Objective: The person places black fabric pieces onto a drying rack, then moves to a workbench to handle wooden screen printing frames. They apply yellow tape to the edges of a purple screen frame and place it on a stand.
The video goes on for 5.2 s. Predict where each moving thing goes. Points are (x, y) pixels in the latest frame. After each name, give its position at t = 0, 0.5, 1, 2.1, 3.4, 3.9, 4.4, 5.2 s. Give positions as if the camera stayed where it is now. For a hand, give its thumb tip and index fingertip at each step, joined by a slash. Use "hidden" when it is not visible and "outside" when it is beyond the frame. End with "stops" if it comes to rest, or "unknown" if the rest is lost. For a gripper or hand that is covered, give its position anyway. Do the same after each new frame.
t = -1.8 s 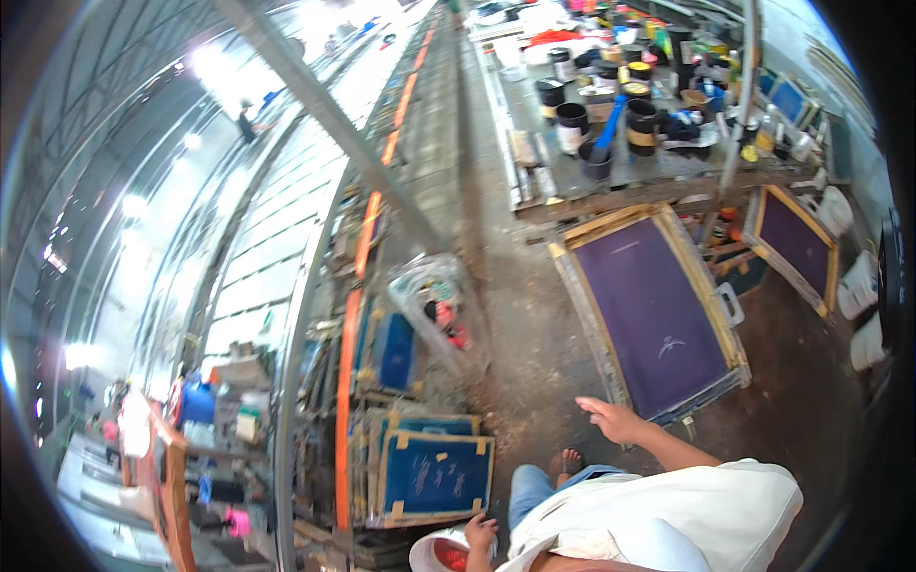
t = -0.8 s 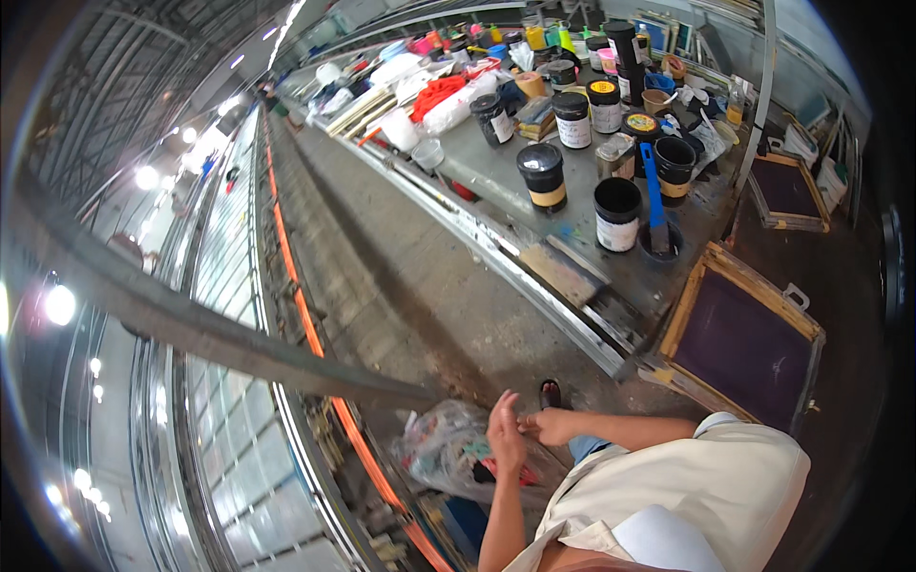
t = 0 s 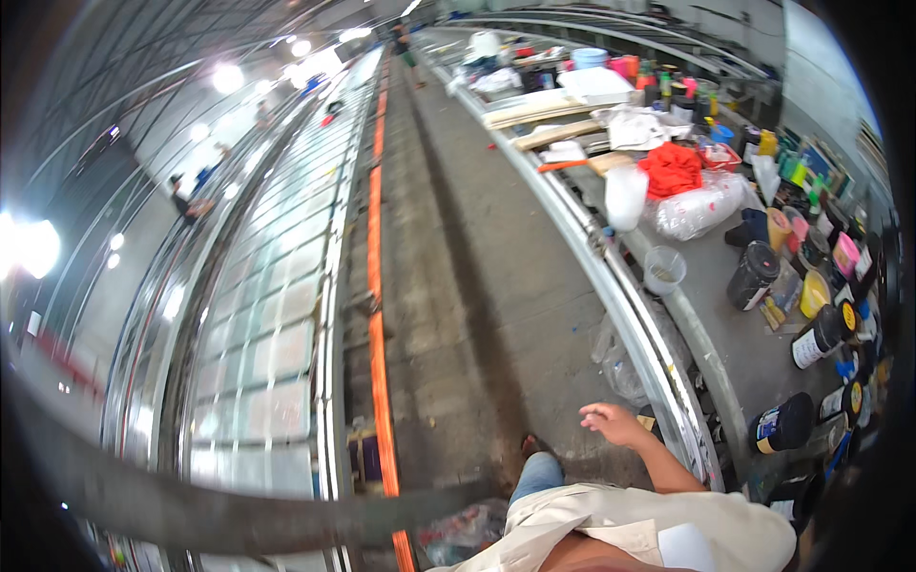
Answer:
tan tape roll: (780, 226) (780, 226) (780, 226) (780, 226) (769, 119) (553, 127) (526, 105) (496, 92)
tan tape roll: (771, 233) (771, 233) (771, 233) (771, 233) (718, 107) (515, 119) (503, 98) (487, 90)
small dark cloth: (747, 229) (747, 229) (747, 229) (747, 229) (732, 127) (535, 126) (515, 108) (499, 102)
left hand: (509, 534)/(504, 534) (459, 339)/(461, 343) (491, 343)/(491, 346) (510, 247)/(509, 251) (430, 78)/(434, 74) unknown
right hand: (588, 416)/(581, 418) (591, 287)/(582, 288) (641, 183)/(633, 186) (697, 184)/(701, 185) (740, 93)/(753, 98) (534, 116)/(542, 116) (515, 98)/(521, 97) (496, 96)/(496, 92)

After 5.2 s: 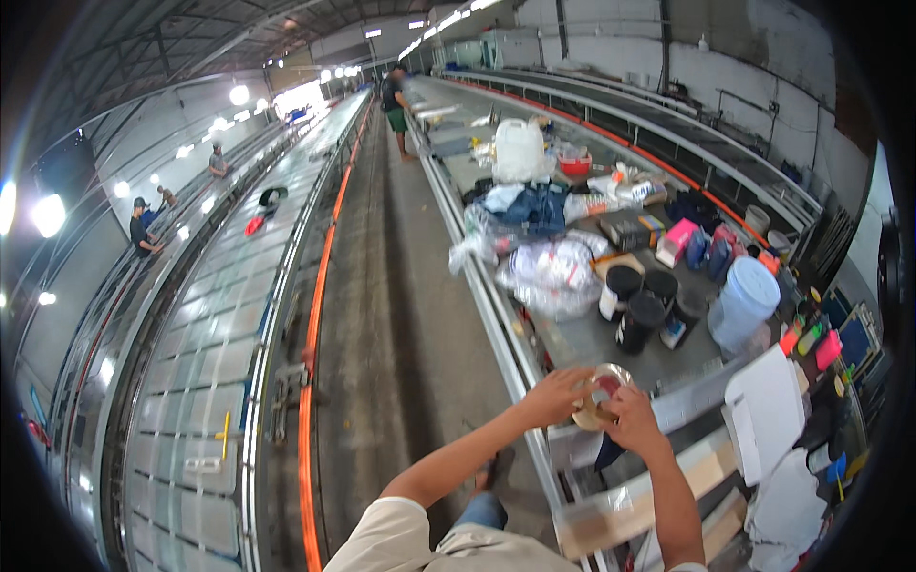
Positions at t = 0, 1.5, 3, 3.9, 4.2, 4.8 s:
tan tape roll: (605, 392) (623, 386) (587, 379) (650, 409) (638, 405) (620, 405)
tan tape roll: (593, 409) (618, 352) (583, 362) (662, 343) (650, 338) (628, 352)
small dark cloth: (610, 449) (615, 397) (631, 381) (589, 313) stops
left hand: (592, 405)/(608, 386) (615, 366)/(598, 363) (586, 322)/(581, 327) (588, 310)/(587, 305) (630, 340)/(631, 333) (622, 348)/(612, 364)
right hand: (610, 432)/(613, 415) (616, 383)/(629, 381) (575, 382)/(588, 375) (652, 390)/(668, 389) (639, 385)/(653, 383) (610, 377)/(623, 389)

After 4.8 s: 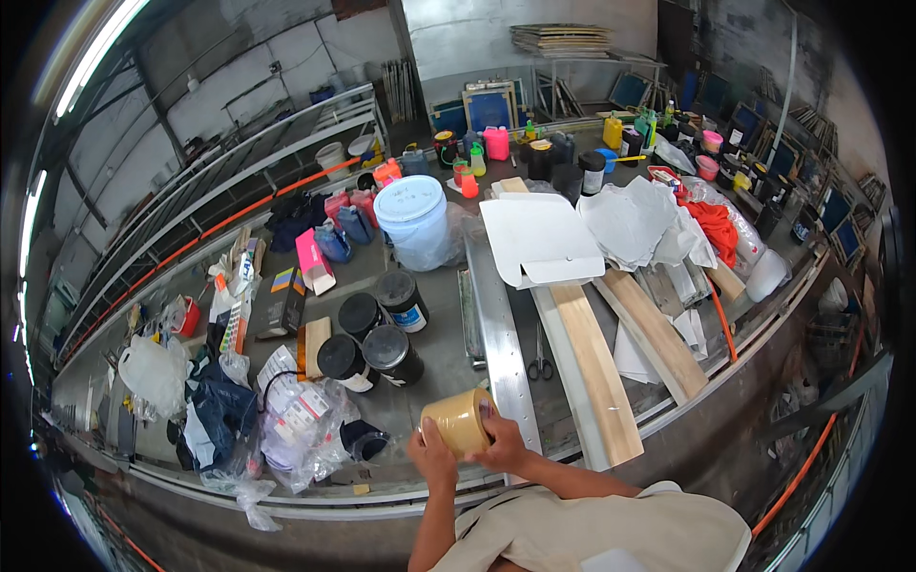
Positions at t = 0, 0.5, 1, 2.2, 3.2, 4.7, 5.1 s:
tan tape roll: (474, 420) (552, 428) (526, 509) (479, 470) (766, 493) (843, 300) (849, 279)
tan tape roll: (442, 428) (411, 432) (412, 432) (393, 429) hidden hidden hidden
left hand: (423, 421)/(435, 432) (432, 449)/(420, 441) (492, 502)/(505, 486) (413, 466)/(399, 436) (769, 471)/(766, 482) (844, 295)/(838, 302) (849, 272)/(848, 273)
right hand: (464, 449)/(472, 428) (599, 405)/(566, 405) (540, 489)/(525, 490) (493, 471)/(485, 467) (780, 499)/(767, 490) (840, 302)/(841, 299) (849, 283)/(848, 286)

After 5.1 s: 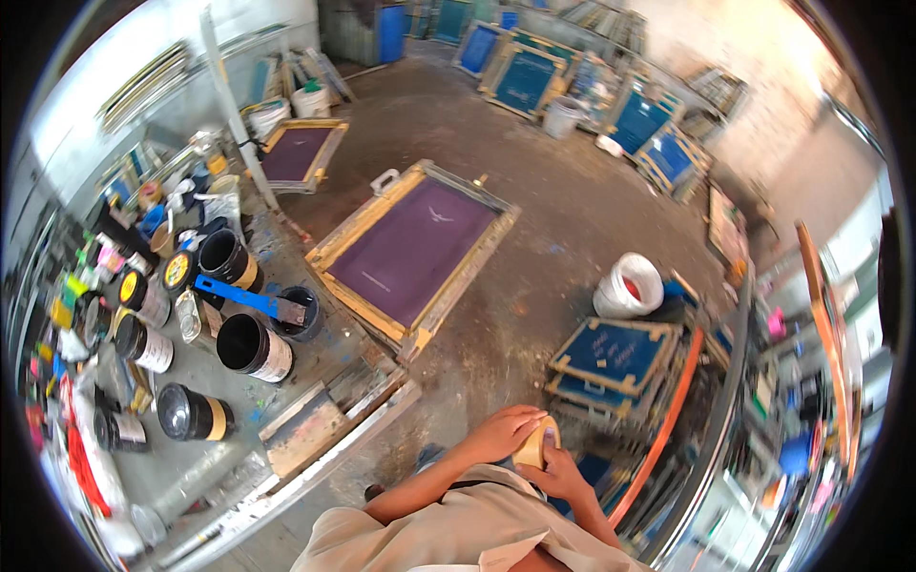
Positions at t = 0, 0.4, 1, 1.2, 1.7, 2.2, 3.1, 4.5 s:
tan tape roll: (537, 442) (568, 298) (545, 181) (538, 165) (505, 153) (472, 153) (483, 156) (487, 143)
left hand: (535, 424)/(543, 412) (561, 285)/(559, 281) (534, 179)/(531, 180) (525, 164)/(521, 164) (500, 159)/(494, 162) (474, 167)/(469, 170) (483, 166)/(479, 173) (495, 151)/(493, 156)
right hand: (518, 468)/(530, 456) (565, 320)/(569, 315) (557, 191)/(556, 191) (552, 170)/(545, 172) (525, 153)/(514, 160) (491, 141)/(483, 149) (496, 143)/(490, 155) (493, 135)/(485, 146)

